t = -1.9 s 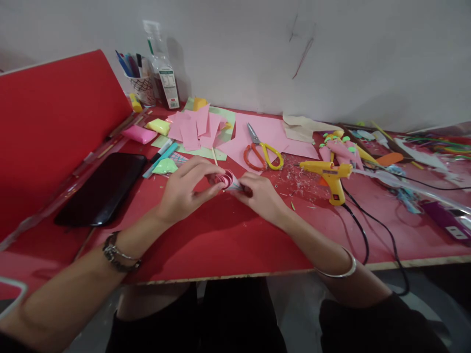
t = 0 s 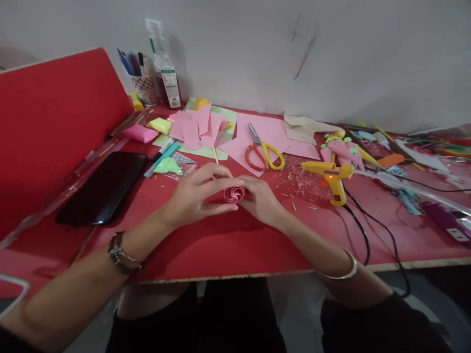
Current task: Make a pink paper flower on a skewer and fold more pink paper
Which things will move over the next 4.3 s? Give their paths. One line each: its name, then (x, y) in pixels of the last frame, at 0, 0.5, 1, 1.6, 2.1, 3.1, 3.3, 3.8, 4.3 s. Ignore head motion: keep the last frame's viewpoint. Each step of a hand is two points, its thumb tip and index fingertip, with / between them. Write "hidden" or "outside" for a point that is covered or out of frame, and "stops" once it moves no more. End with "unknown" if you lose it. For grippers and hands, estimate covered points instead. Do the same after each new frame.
checked paper cone with pink paper swirl: (235, 194) (234, 202) (226, 218) (233, 213) (232, 208) (229, 180) (228, 179) (232, 177) (217, 167)
left hand: (238, 203)/(242, 186) (240, 217)/(245, 188) (245, 261)/(250, 223) (247, 235)/(251, 208) (244, 223)/(243, 203) (229, 181)/(232, 178) (229, 180)/(232, 180) (237, 199)/(243, 198) (228, 179)/(229, 188)
right hand: (235, 197)/(230, 197) (230, 202)/(227, 204) (220, 232)/(220, 229) (224, 221)/(234, 220) (226, 212)/(231, 215) (220, 205)/(210, 214) (221, 204)/(210, 216) (221, 202)/(222, 218) (222, 198)/(216, 213)

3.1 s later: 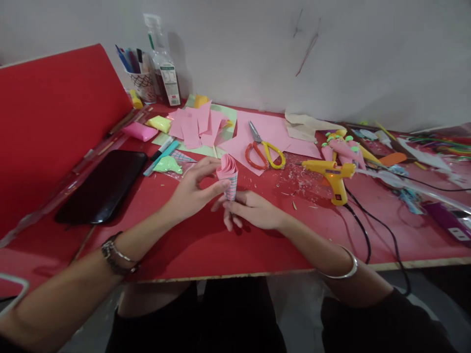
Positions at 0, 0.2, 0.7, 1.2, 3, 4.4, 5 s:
checked paper cone with pink paper swirl: (229, 178) (229, 178) (232, 175) (217, 163) (213, 177) (216, 185) (210, 222)
clear bag of green clay: (171, 166) (171, 166) (171, 166) (171, 166) (171, 166) (171, 166) (183, 170)
left hand: (229, 180)/(233, 177) (229, 179)/(232, 179) (237, 198)/(244, 197) (229, 178)/(230, 187) unknown
right hand: (220, 204)/(210, 213) (221, 203)/(210, 215) (222, 201)/(222, 217) (222, 197)/(216, 212) (219, 200)/(218, 211) (244, 174)/(240, 190) (249, 166)/(247, 184)

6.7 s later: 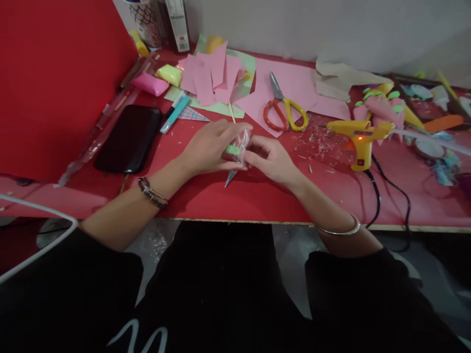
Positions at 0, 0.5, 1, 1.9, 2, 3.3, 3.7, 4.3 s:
checked paper cone with pink paper swirl: (232, 176) (232, 176) (232, 176) (232, 176) (232, 176) (232, 176) (237, 153) (238, 125)
clear bag of green clay: (238, 147) (245, 154) (241, 146) (238, 158) (239, 162) (202, 139) (184, 138) (184, 138)
left hand: (248, 167)/(248, 130) (252, 165)/(249, 137) (246, 158)/(243, 125) (236, 150)/(251, 127) (237, 149)/(254, 132) (217, 145)/(209, 123) (247, 159)/(229, 146) (239, 136)/(233, 131)
right hand: (238, 154)/(241, 158) (244, 150)/(244, 155) (249, 143)/(248, 143) (230, 165)/(227, 160) (232, 164)/(227, 162) (261, 138)/(254, 124) (262, 135)/(259, 127) (258, 131)/(258, 122)

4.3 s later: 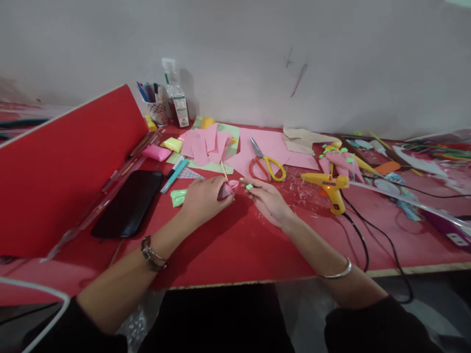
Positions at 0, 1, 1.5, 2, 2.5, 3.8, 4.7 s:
checked paper cone with pink paper swirl: (227, 189) (228, 183) (229, 187) (229, 187) (230, 187) (230, 190) (221, 182)
left hand: (229, 192)/(224, 188) (231, 188)/(225, 180) (235, 194)/(228, 182) (233, 193)/(225, 181) (233, 195)/(226, 183) (234, 196)/(226, 183) (227, 180)/(222, 180)
right hand: (244, 189)/(243, 182) (248, 179)/(247, 192) (243, 187)/(241, 180) (248, 179)/(245, 174) (246, 181)/(248, 182) (251, 178)/(251, 183) (243, 189)/(241, 180)

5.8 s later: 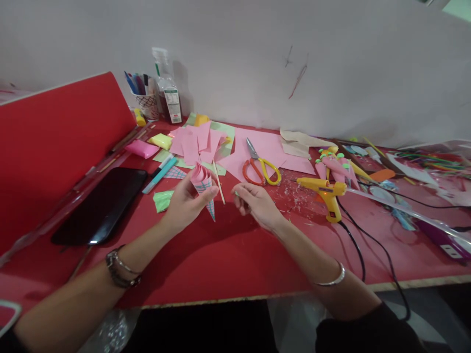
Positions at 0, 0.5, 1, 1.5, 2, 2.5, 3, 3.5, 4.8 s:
checked paper cone with pink paper swirl: (205, 186) (206, 187) (207, 187) (209, 199) (210, 202) (210, 203) (212, 203) (205, 191) (222, 196)
small green clay piece: (235, 195) (234, 198) (236, 195) (238, 192) (239, 184) (244, 185) (241, 183) (234, 190) (240, 183)
left hand: (218, 186)/(213, 182) (220, 189)/(213, 188) (222, 190)/(216, 191) (229, 196)/(219, 199) (228, 197)/(222, 200) (228, 199)/(222, 201) (228, 199)/(222, 203) (223, 189)/(220, 194) (226, 203)/(219, 207)
right hand: (234, 188)/(234, 195) (227, 201)/(223, 191) (230, 193)/(233, 200) (236, 186)/(237, 197) (238, 186)/(234, 179) (243, 179)/(237, 187) (239, 184)/(235, 180) (231, 196)/(226, 186) (238, 188)/(237, 178)

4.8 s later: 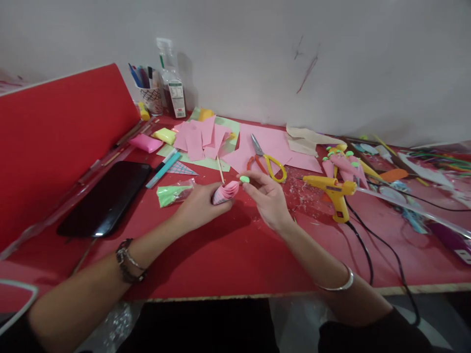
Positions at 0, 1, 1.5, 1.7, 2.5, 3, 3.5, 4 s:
small green clay piece: (244, 179) (239, 182) (242, 181) (242, 181) (240, 177) (235, 176) stops
left hand: (230, 200)/(223, 204) (226, 199)/(224, 203) (226, 197)/(224, 192) (225, 196)/(223, 192) (226, 202)/(227, 206) (224, 203)/(229, 205) (223, 201)/(227, 202) (226, 202)/(226, 196)
right hand: (243, 184)/(241, 175) (241, 187)/(235, 179) (243, 186)/(241, 177) (242, 186)/(240, 179) (241, 193)/(241, 165) (240, 200)/(239, 167) (237, 200)/(237, 164) (233, 200)/(229, 169)

